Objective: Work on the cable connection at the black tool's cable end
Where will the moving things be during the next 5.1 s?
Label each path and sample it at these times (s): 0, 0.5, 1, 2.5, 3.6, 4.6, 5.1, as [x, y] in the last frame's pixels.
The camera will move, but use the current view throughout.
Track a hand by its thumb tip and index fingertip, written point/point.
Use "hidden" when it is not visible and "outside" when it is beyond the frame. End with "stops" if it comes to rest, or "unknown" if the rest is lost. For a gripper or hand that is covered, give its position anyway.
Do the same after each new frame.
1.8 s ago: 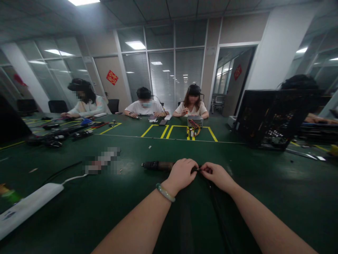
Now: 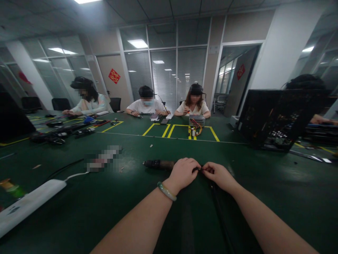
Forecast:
black power cable: [219, 210] [218, 210] [218, 212] [216, 210] [219, 217] stops

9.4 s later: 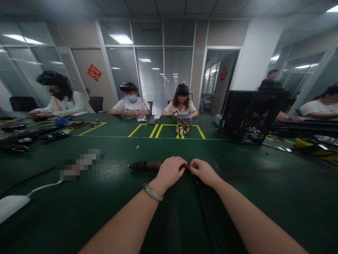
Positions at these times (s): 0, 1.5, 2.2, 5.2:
black electric screwdriver: [157, 166] [157, 166] [157, 166] [179, 168]

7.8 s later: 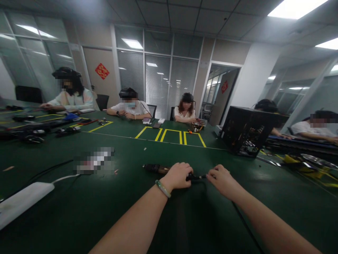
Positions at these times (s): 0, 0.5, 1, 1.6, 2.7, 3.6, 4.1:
black power cable: [240, 215] [219, 209] [220, 214] [220, 215] [217, 212] stops
left hand: [191, 183]/[192, 175] [194, 177]/[193, 172] [196, 176]/[194, 171] [196, 180]/[196, 178] stops
right hand: [207, 173]/[209, 178] [202, 178]/[200, 183] [204, 180]/[200, 180] [204, 182]/[203, 182] stops

